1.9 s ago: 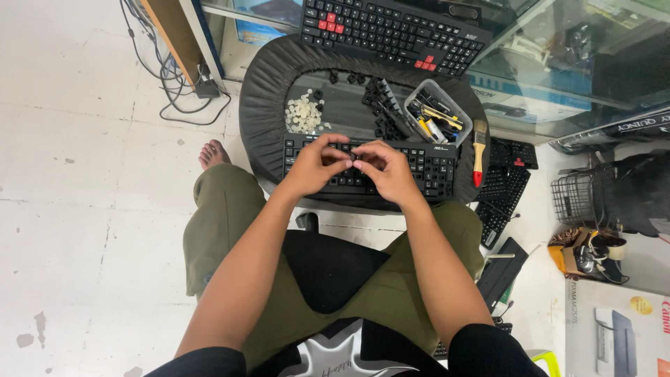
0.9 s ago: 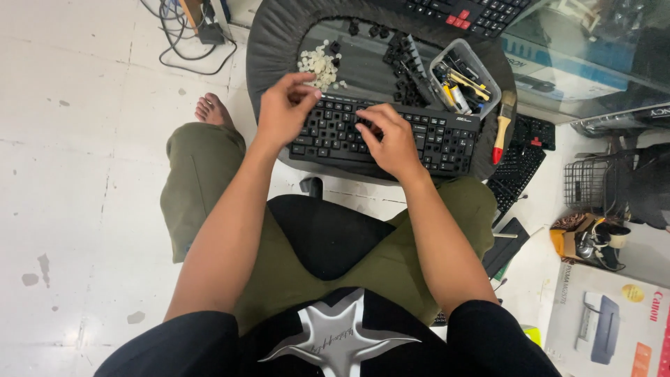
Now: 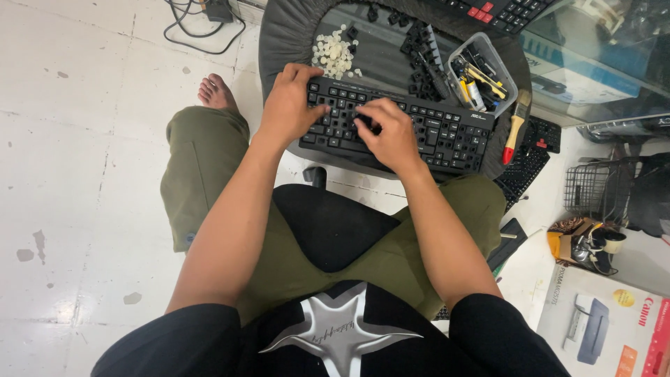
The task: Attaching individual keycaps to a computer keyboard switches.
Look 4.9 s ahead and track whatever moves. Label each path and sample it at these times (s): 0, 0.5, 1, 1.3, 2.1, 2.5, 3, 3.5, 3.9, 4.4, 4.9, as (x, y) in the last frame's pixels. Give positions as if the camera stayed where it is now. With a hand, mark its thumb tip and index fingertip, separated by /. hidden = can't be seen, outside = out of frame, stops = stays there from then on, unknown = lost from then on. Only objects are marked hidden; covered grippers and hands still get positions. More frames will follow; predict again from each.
black keycap: (355, 114) (342, 122) (343, 122) hidden hidden hidden hidden hidden hidden hidden hidden
black keycap: hidden hidden hidden hidden (361, 79) (367, 88) (380, 99) (378, 109) (353, 106) (380, 126) (359, 140)
left hand: (326, 108)/(319, 72) (333, 116)/(320, 72) (333, 115)/(321, 72) (331, 108)/(319, 71) (346, 74)/(348, 63) (364, 90)/(367, 74) (379, 89)/(386, 83) (378, 102)/(384, 87) (351, 103)/(353, 78) (349, 84)/(352, 71) (340, 66)/(346, 56)
right hand: (356, 121)/(356, 109) (347, 131)/(345, 122) (346, 127)/(347, 125) (355, 83)/(353, 80) (365, 74)/(367, 71) (369, 93)/(372, 85) (383, 105)/(384, 98) (384, 113)/(382, 107) (357, 112)/(356, 108) (379, 129)/(379, 120) (358, 144)/(357, 138)

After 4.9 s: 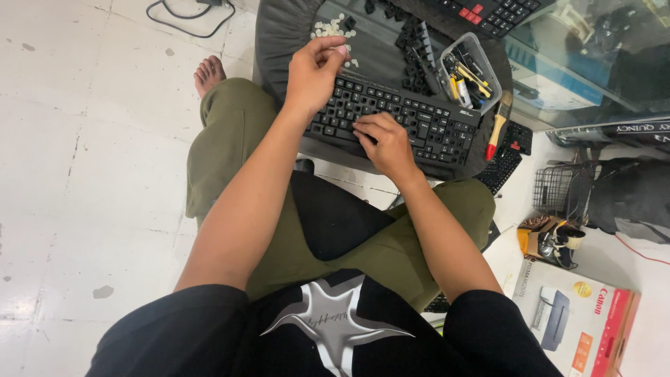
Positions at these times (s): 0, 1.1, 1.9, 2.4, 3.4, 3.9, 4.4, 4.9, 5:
black keycap: hidden hidden (350, 19) (368, 24) (375, 79) (348, 76) (329, 92) (334, 75) (334, 75)
left hand: (340, 51)/(346, 42) (315, 43)/(318, 37) (312, 43)/(315, 37) (345, 45)/(348, 32) (368, 75)/(370, 73) (302, 65)/(307, 58) (309, 87)/(309, 73) (332, 75)/(331, 73) (331, 78)/(330, 76)
right hand: (353, 132)/(353, 125) (468, 94)/(462, 87) (353, 20)/(351, 11) (375, 25)/(370, 18) (376, 83)/(380, 66) (351, 78)/(347, 68) (332, 94)/(330, 88) (337, 77)/(340, 72) (337, 77)/(334, 72)

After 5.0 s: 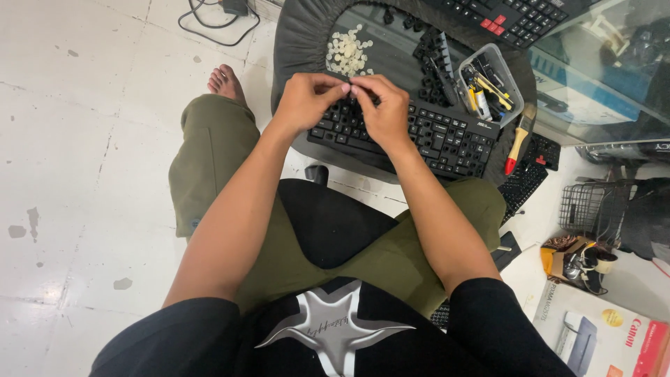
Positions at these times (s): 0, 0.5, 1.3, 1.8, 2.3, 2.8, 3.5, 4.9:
black keycap: (350, 84) (346, 90) (346, 98) (347, 91) (349, 83) (344, 88) (331, 99) hidden
left hand: (347, 86)/(347, 85) (333, 84)/(336, 82) (327, 86)/(319, 71) (330, 83)/(321, 68) (347, 76)/(353, 69) (338, 81)/(341, 85) (328, 94)/(319, 80) (327, 97)/(318, 80)
right hand: (353, 86)/(350, 81) (350, 94)/(347, 82) (345, 104)/(349, 92) (348, 100)/(349, 84) (349, 91)/(350, 72) (343, 93)/(346, 81) (330, 102)/(332, 95) (423, 61)/(425, 51)

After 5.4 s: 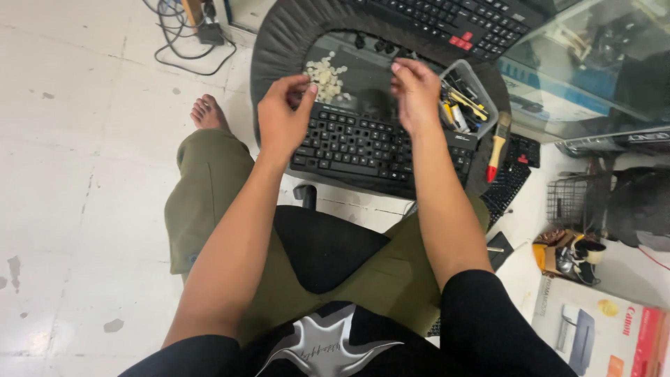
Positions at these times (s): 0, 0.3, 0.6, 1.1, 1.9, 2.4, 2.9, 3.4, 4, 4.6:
black keycap: (396, 66) (380, 90) (367, 100) (368, 118) (371, 135) (370, 134) (369, 132) hidden hidden hidden
black keycap: hidden hidden hidden hidden hidden hidden hidden hidden (394, 58) (380, 101)
left hand: (313, 88)/(306, 80) (356, 95)/(356, 77) (367, 107)/(366, 92) (368, 118)/(365, 99) (352, 100)/(352, 89) (349, 98)/(347, 85) (349, 99)/(346, 86) (332, 94)/(328, 85) (325, 93)/(326, 86) (376, 110)/(374, 96)
right hand: (393, 66)/(396, 61) (389, 89)/(388, 85) (373, 103)/(377, 94) (370, 124)/(369, 116) (369, 140)/(370, 132) (369, 138)/(370, 132) (369, 138)/(369, 134) (396, 99)/(393, 94) (394, 60)/(393, 56) (387, 101)/(384, 92)

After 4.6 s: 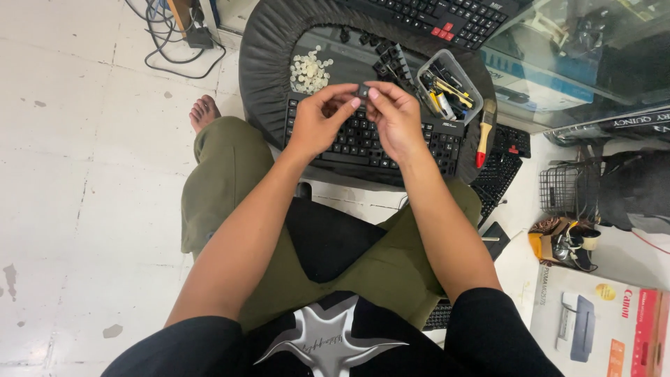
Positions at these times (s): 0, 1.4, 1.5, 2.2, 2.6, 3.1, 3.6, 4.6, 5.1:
black keycap: (363, 91) (319, 129) (314, 138) (310, 139) hidden hidden hidden hidden hidden
black keycap: hidden hidden hidden hidden hidden (374, 73) (367, 90) (344, 105) (331, 112)
left hand: (359, 98)/(357, 85) (316, 110)/(318, 104) (301, 107)/(294, 97) (305, 135)/(288, 105) (302, 127)/(285, 101) (293, 89)/(286, 79) (345, 95)/(348, 96) (340, 97)/(344, 98) (332, 99)/(333, 107)
right hand: (370, 90)/(367, 82) (324, 129)/(322, 123) (316, 137)/(316, 133) (311, 142)/(314, 140) (330, 119)/(330, 121) (377, 74)/(370, 68) (371, 98)/(370, 81) (339, 113)/(349, 98) (330, 117)/(333, 110)

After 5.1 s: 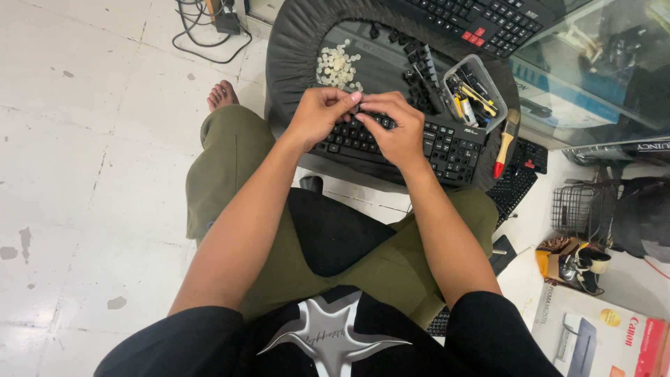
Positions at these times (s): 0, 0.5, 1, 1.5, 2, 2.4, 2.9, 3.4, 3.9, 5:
black keycap: (357, 107) (378, 108) (384, 121) (393, 138) (400, 143) (399, 143) (394, 129) (382, 115) (358, 108) (371, 120)
left hand: (359, 94)/(358, 102) (372, 108)/(371, 91) (385, 118)/(383, 99) (389, 138)/(394, 118) (396, 145)/(402, 125) (395, 145)/(397, 128) (388, 132)/(387, 117) (375, 118)/(373, 106) (353, 110)/(350, 100) (330, 68)/(329, 66)
right hand: (356, 112)/(361, 105) (375, 115)/(383, 97) (387, 126)/(390, 113) (396, 143)/(400, 128) (402, 150)/(406, 136) (399, 151)/(404, 137) (396, 136)/(400, 121) (382, 123)/(386, 108) (356, 116)/(359, 100) (369, 124)/(369, 115)

